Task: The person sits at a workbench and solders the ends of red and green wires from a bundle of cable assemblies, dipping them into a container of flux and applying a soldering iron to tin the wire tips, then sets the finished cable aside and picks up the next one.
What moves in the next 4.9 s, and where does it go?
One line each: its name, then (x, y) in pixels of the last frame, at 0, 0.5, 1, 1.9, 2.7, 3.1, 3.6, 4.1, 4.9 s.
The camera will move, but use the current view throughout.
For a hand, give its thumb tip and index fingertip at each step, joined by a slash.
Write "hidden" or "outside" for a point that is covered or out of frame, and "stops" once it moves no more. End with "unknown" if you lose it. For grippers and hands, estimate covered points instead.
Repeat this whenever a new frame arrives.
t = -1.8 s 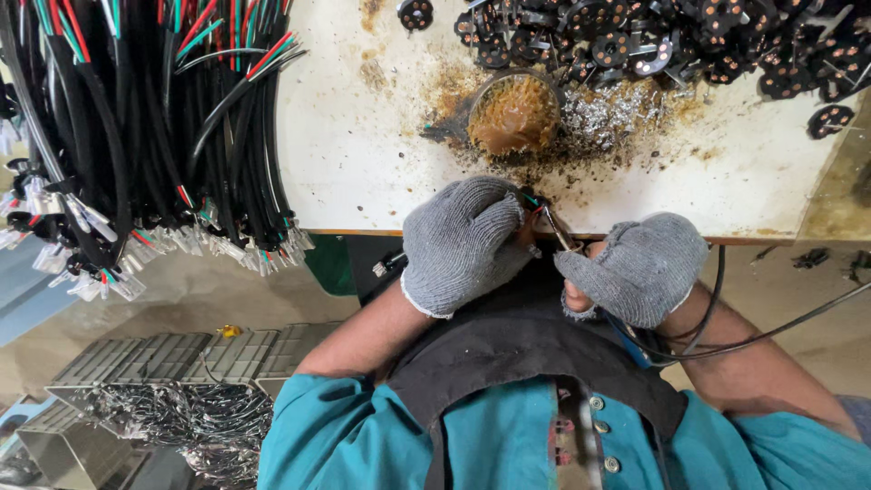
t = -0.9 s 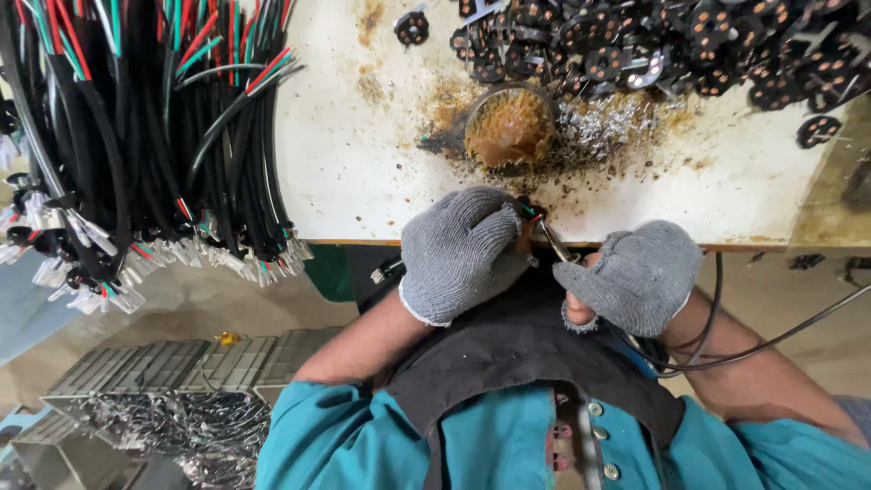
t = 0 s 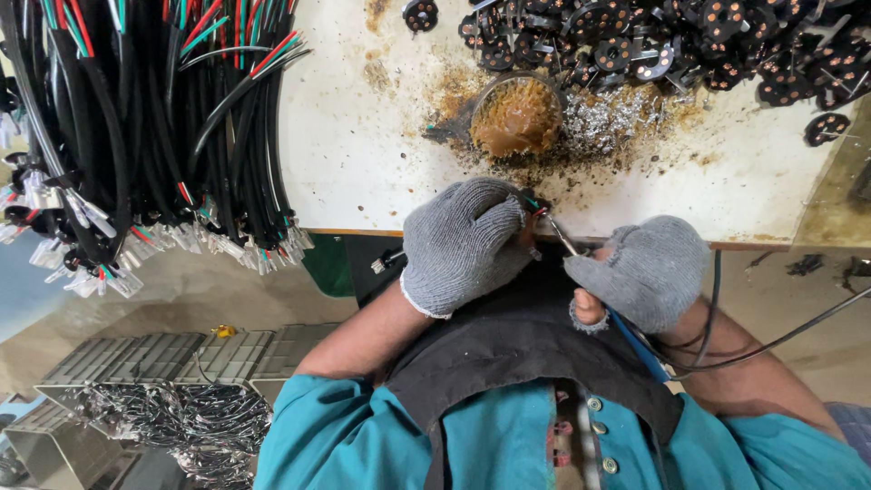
blue-handled soldering iron: (603, 298) (606, 299) (625, 248) (619, 290) (624, 238) (609, 240) (603, 248) (835, 193) (628, 241)
black cable with red and green wires: (456, 237) (456, 235) (458, 235) (455, 234) (456, 234) (456, 233) (426, 254) outside hidden
round black socket with copper contacts: (825, 129) (825, 129) (825, 129) (825, 129) (825, 129) (825, 129) (825, 129) (825, 129) (552, 214)
left hand: (529, 223)/(521, 218) (534, 229)/(521, 215) (527, 222)/(520, 222) (530, 225)/(519, 221) (524, 231)/(520, 218) (520, 233)/(517, 215) (442, 266)/(432, 239) (599, 12)/outside (533, 249)/(526, 222)
right hand: (584, 294)/(572, 272) (582, 288)/(573, 270) (576, 256)/(604, 214) (586, 280)/(588, 259) (562, 232)/(578, 218) (562, 222)/(567, 218) (561, 220)/(574, 218) (808, 160)/(852, 151) (566, 222)/(574, 213)

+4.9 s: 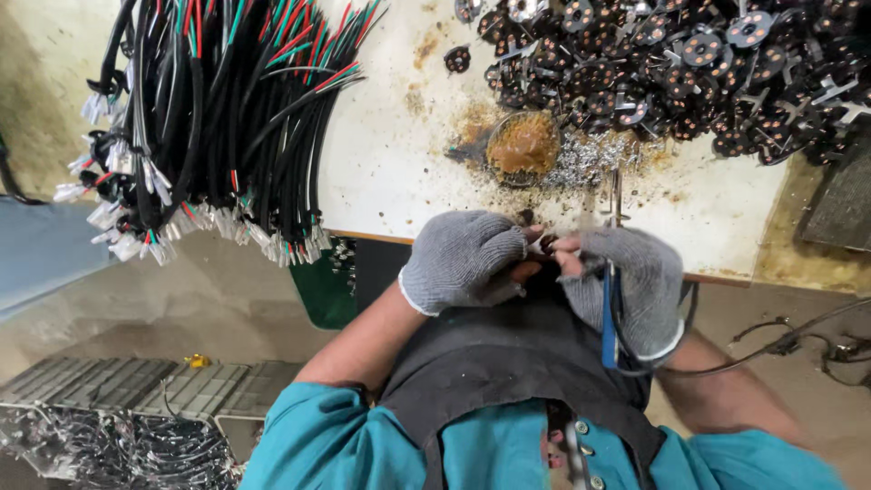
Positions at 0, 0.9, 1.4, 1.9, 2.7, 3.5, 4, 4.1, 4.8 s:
blue-handled soldering iron: (612, 269) (626, 286) (597, 239) (641, 262) (600, 257) (540, 268) (567, 257) (584, 263) (655, 289)
black cable with red and green wires: hidden hidden hidden hidden hidden hidden hidden outside (507, 266)
round black socket with copper contacts: (547, 245) (543, 253) (527, 248) (526, 222) stops
left hand: (529, 274)/(524, 248) (526, 269)/(528, 242) (509, 264)/(521, 254) (514, 268)/(542, 235) (238, 174)/(226, 171) unknown
right hand: (559, 250)/(566, 242) (549, 285)/(552, 278) (566, 225)/(568, 220) (582, 240)/(616, 233) (543, 242)/(574, 237) (527, 250)/(539, 234) (545, 251)/(557, 238) (547, 237)/(565, 228) (558, 271)/(567, 265)

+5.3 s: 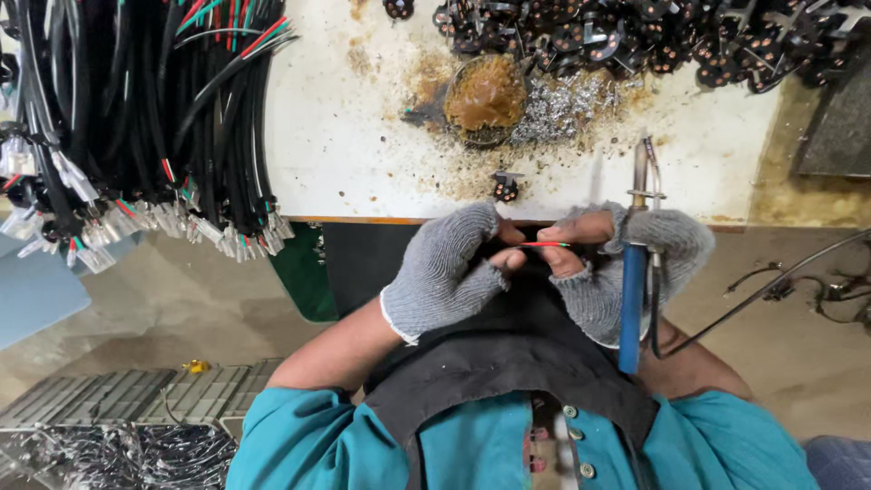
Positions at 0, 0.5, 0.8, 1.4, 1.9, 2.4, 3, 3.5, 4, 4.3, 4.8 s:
blue-handled soldering iron: (636, 255) (620, 248) (622, 249) (616, 240) (607, 238) (634, 238) (570, 222) (564, 230) (576, 265) (577, 283) (574, 293)
black cable with red and green wires: (470, 253) (457, 250) (455, 251) (454, 254) (450, 253) (405, 233) (395, 171) (430, 228) (439, 224) stops
left hand: (520, 261)/(512, 241) (510, 245)/(500, 235) (511, 247)/(491, 235) (506, 264)/(496, 244) (507, 256)/(492, 245) (474, 211)/(439, 226) (458, 148)/(431, 153) (484, 232)/(468, 211) (476, 233)/(473, 209) (478, 233)/(474, 206) (484, 237)/(477, 206)
right hand: (548, 244)/(554, 232) (539, 242)/(553, 238) (535, 246)/(550, 233) (541, 247)/(570, 214) (529, 245)/(591, 208) (550, 216)/(557, 211) (523, 209)/(538, 213) (517, 216)/(522, 198) (533, 290)/(552, 233) (539, 272)/(544, 250) (534, 274)/(541, 261)

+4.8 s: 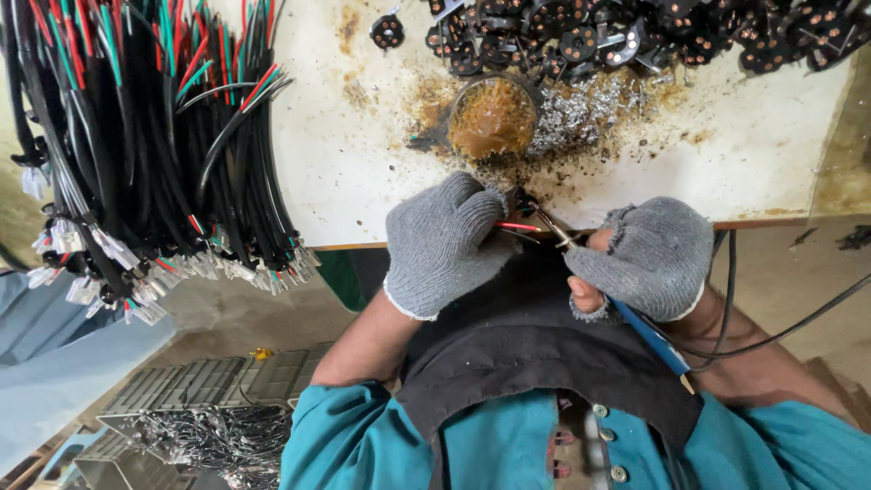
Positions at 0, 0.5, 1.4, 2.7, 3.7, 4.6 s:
blue-handled soldering iron: (611, 295) (596, 288) (596, 281) (596, 283) (617, 283) (607, 218)
left hand: (509, 244)/(498, 214) (521, 239)/(500, 218) (515, 239)/(503, 215) (515, 237)/(503, 212) (517, 226)/(503, 206) (516, 228)/(504, 212)
right hand: (566, 277)/(572, 264) (569, 294)/(559, 269) (575, 276)/(574, 273) (582, 288)/(563, 261) (576, 271)/(586, 254) (530, 218)/(553, 193)

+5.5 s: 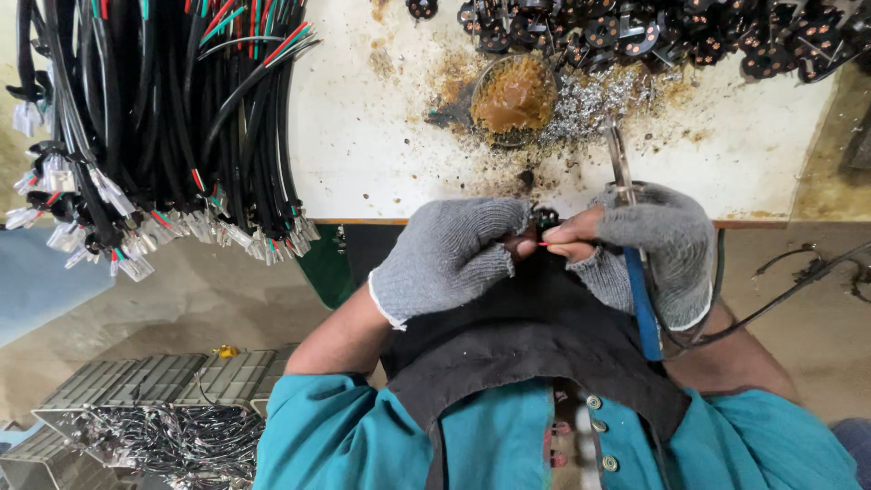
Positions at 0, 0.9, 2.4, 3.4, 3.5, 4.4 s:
blue-handled soldering iron: (633, 245) (644, 229) (666, 193) (640, 239) (626, 229) (587, 219)
black cable with red and green wires: (476, 249) (482, 235) (425, 158) (499, 257) (493, 248) (471, 224)
round black socket with copper contacts: (544, 219) (533, 171) (435, 70) (568, 222) (558, 212) (521, 187)
left hand: (525, 253)/(522, 235) (531, 228)/(532, 223) (473, 133)/(453, 140) (541, 283)/(537, 269) (531, 279)/(522, 254) (510, 227)/(499, 203)
right hand: (586, 250)/(580, 230) (552, 233)/(565, 221) (584, 178)/(603, 189) (561, 236)/(568, 200) (557, 218)/(565, 203) (544, 212)/(544, 204)

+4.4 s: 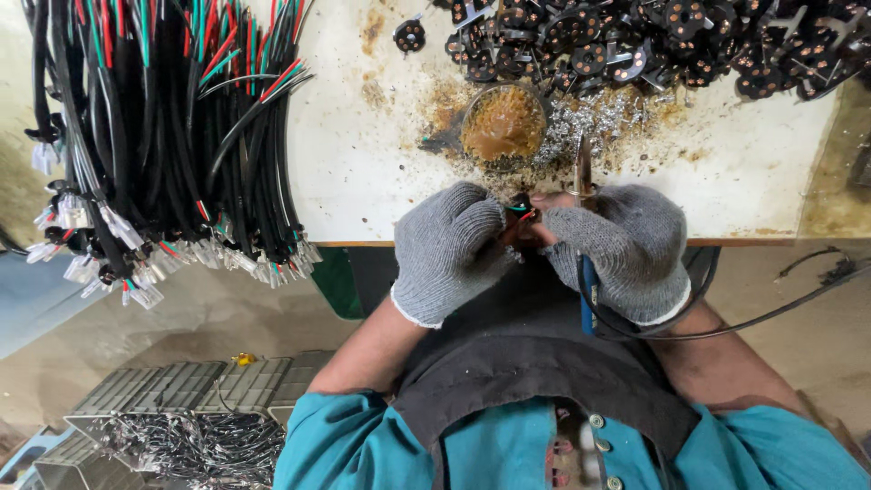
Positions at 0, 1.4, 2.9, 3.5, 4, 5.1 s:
blue-handled soldering iron: (585, 238) (586, 288) (587, 292) (604, 292) (615, 294) (606, 233)
left hand: (509, 246)/(496, 224) (523, 237)/(504, 229) (526, 226)/(502, 230) (524, 230)/(504, 228) (526, 230)/(504, 227) (523, 239)/(504, 230)
right hand: (542, 232)/(541, 224) (552, 276)/(578, 296) (555, 277)/(582, 306) (568, 279)/(566, 262) (580, 273)/(575, 259) (556, 240)/(553, 217)

